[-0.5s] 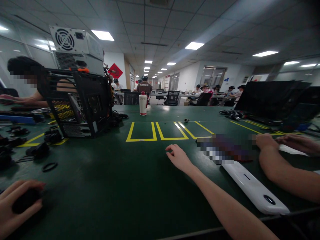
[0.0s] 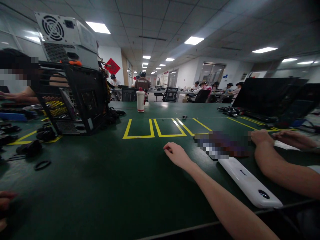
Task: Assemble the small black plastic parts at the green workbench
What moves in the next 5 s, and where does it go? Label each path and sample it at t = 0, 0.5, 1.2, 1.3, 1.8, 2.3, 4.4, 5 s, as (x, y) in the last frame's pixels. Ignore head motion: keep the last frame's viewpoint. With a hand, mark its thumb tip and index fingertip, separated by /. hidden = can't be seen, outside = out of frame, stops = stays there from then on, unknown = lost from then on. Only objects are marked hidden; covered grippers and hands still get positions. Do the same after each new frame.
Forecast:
round black plastic part: hidden (78, 188) (146, 155) (146, 154) (145, 153) (145, 153) hidden hidden
round black plastic part: hidden hidden hidden hidden hidden hidden (5, 208) (60, 188)
right hand: (166, 151)/(164, 150) (163, 154)/(161, 153) (150, 155)/(148, 149) (151, 155)/(148, 150) (148, 160)/(147, 146) (145, 164)/(146, 147) (165, 150)/(163, 145) (165, 150)/(163, 145)

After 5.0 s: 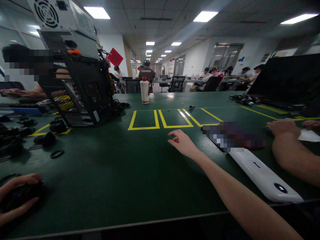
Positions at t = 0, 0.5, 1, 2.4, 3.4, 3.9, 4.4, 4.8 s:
round black plastic part: (71, 175) (96, 166) (155, 144) (152, 143) stops
right hand: (170, 141)/(168, 136) (163, 146)/(161, 140) (158, 147)/(157, 139) (159, 140)/(158, 134) (157, 141)/(156, 136) (159, 139)/(157, 135) (158, 144)/(157, 134) (157, 144)/(156, 137)

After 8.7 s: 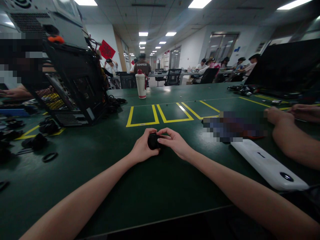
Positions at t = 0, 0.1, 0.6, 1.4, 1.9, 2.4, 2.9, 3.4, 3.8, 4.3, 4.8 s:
right hand: (160, 141)/(159, 135) (160, 140)/(159, 135) (160, 143)/(158, 134) (160, 140)/(159, 136) (159, 143)/(158, 136) (159, 145)/(157, 135) (158, 142)/(157, 134) (157, 143)/(157, 139) (157, 147)/(155, 138) (157, 145)/(155, 138) (157, 145)/(155, 136)

